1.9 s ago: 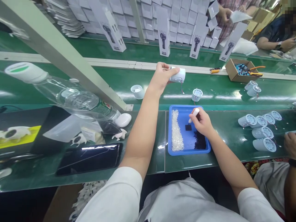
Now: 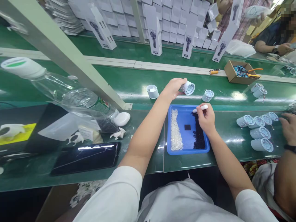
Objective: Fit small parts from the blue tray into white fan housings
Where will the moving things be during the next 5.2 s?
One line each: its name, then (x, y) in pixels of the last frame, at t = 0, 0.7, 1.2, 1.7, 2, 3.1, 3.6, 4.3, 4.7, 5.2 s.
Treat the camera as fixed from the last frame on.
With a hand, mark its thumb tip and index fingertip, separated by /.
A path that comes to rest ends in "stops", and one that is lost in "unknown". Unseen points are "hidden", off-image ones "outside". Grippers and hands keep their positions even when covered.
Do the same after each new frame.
white fan housing: (188, 88) (189, 88) (189, 87) (190, 88) (191, 89) (199, 86) (203, 88) (186, 91) (176, 93) (176, 93)
white fan housing: (153, 91) (153, 91) (153, 91) (153, 91) (153, 91) (153, 91) (153, 91) (153, 91) (185, 92) (185, 75)
white pen-shaped tool: (201, 109) (200, 109) (200, 109) (197, 110) (192, 116) (202, 104) (202, 105) (193, 113) stops
left hand: (187, 79)/(187, 83) (187, 78)/(188, 82) (190, 77)/(188, 82) (190, 80)/(189, 83) (191, 82)/(189, 85) (199, 77)/(194, 82) (205, 76)/(203, 83) (176, 97)/(180, 89) (188, 97)/(187, 95) (194, 73)/(186, 73)
right hand: (197, 106)/(198, 109) (196, 107)/(197, 109) (195, 107)/(196, 110) (191, 109)/(194, 112) (187, 117)/(190, 120) (199, 105)/(198, 105) (202, 106)/(193, 109) (190, 110)/(193, 111) (189, 113)/(188, 113) (190, 112)/(190, 112)

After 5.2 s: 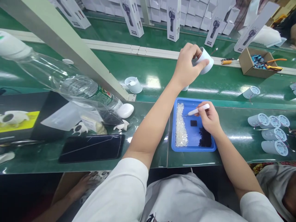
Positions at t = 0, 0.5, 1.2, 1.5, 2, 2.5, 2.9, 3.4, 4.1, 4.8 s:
white fan housing: (204, 61) (198, 56) (196, 55) (201, 57) (203, 58) (205, 59) (204, 59) (203, 58) (203, 58) (210, 61)
white pen-shaped tool: (199, 109) (198, 110) (200, 111) (206, 107) (213, 104) (207, 106) (199, 110) (199, 110) (199, 110) (214, 102)
left hand: (206, 62)/(197, 62) (203, 53)/(191, 55) (210, 52)/(192, 55) (208, 56)/(194, 55) (211, 52)/(193, 56) (206, 58)/(193, 58) (206, 55)/(194, 57) (205, 54)/(193, 56) (206, 53)/(194, 55) (204, 58)/(196, 57)
right hand: (199, 107)/(198, 108) (198, 108)/(198, 109) (197, 107)/(199, 110) (204, 103)/(205, 106) (215, 99)/(213, 102) (208, 103)/(206, 104) (200, 108)/(197, 108) (199, 107)/(197, 108) (199, 108)/(197, 109) (213, 100)/(211, 101)

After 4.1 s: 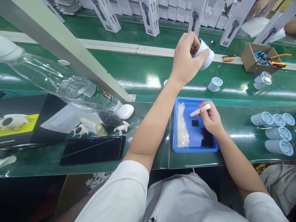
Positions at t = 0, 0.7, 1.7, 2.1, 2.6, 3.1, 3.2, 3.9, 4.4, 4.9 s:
white fan housing: (204, 54) (217, 58) (208, 64) (220, 66) (229, 69) (232, 71) (243, 73) (243, 72) (207, 88) (205, 83)
white fan housing: (166, 83) (166, 83) (166, 83) (166, 83) (166, 83) (166, 83) (166, 83) (166, 83) (166, 83) (207, 59)
white pen-shaped tool: (200, 110) (215, 101) (202, 113) (229, 95) (230, 96) (224, 97) (213, 101) (221, 100) (221, 99) (209, 101)
left hand: (207, 50)/(195, 51) (206, 55)/(197, 54) (204, 55)/(199, 58) (211, 61)/(208, 66) (217, 65)/(212, 68) (217, 67)/(211, 71) (220, 62)/(210, 73) (228, 73)/(216, 75) (196, 93)/(201, 89) (201, 54)/(200, 58)
right hand: (201, 108)/(198, 108) (214, 99)/(213, 100) (198, 112)/(200, 114) (231, 98)/(231, 95) (233, 98)/(229, 94) (223, 100)/(219, 94) (212, 102)/(206, 102) (215, 102)/(210, 99) (217, 104)/(222, 103) (208, 101)/(209, 99)

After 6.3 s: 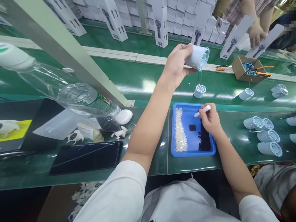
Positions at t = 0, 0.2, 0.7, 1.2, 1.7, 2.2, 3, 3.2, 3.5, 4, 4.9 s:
white fan housing: (197, 57) (197, 59) (197, 58) (196, 58) (197, 61) (199, 62) (199, 65) (199, 63) (197, 63) (199, 66) (213, 84)
white pen-shaped tool: (203, 111) (206, 108) (208, 107) (204, 107) (202, 114) (204, 115) (203, 118) (203, 118) (202, 119) (203, 116) (224, 104)
left hand: (191, 44)/(192, 51) (192, 45)/(192, 52) (191, 43)/(189, 52) (192, 44)/(190, 52) (193, 46)/(191, 53) (192, 47)/(189, 54) (193, 48)/(188, 55) (191, 49)/(187, 55) (191, 49)/(187, 55) (194, 53)/(190, 60) (213, 79)/(208, 82)
right hand: (198, 108)/(201, 108) (203, 105)/(204, 106) (207, 105)/(206, 104) (201, 107)/(202, 107) (199, 110)/(203, 112) (199, 111)/(203, 114) (198, 111)/(200, 114) (198, 112)/(200, 115) (196, 115)/(198, 117) (196, 114)/(200, 117) (221, 105)/(221, 104)

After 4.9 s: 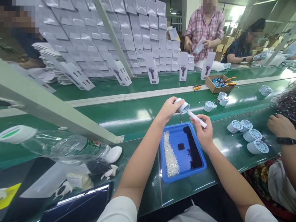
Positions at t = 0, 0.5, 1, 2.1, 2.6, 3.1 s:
white fan housing: (182, 106) (185, 110) (190, 106) (176, 112) stops
white pen-shaped tool: (197, 119) (188, 123) (192, 119) (199, 135) stops
clear plastic water bottle: (65, 147) (65, 147) (65, 147) (71, 148) hidden (165, 183)
white and green bottle cap: (17, 134) (17, 134) (17, 134) (31, 127) hidden (183, 169)
left hand: (184, 101)/(181, 104) (181, 97)/(175, 109) (190, 103)/(182, 105) (83, 133)/(49, 131) (100, 137)/(13, 126) (174, 174)/(177, 163)
right hand: (196, 120)/(197, 118) (186, 123)/(183, 128) (190, 122)/(185, 123) (197, 114)/(199, 118) (195, 114)/(194, 119) (163, 162)/(189, 168)

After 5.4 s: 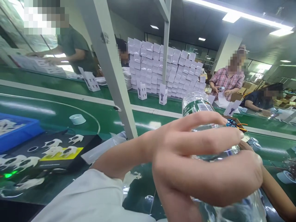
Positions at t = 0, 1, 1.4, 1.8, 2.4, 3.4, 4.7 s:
clear plastic water bottle: hidden (179, 197) (165, 195) (163, 176) (118, 135) (119, 138) (119, 139)
white and green bottle cap: hidden (212, 204) (181, 189) (184, 172) (105, 127) (111, 124) (110, 126)

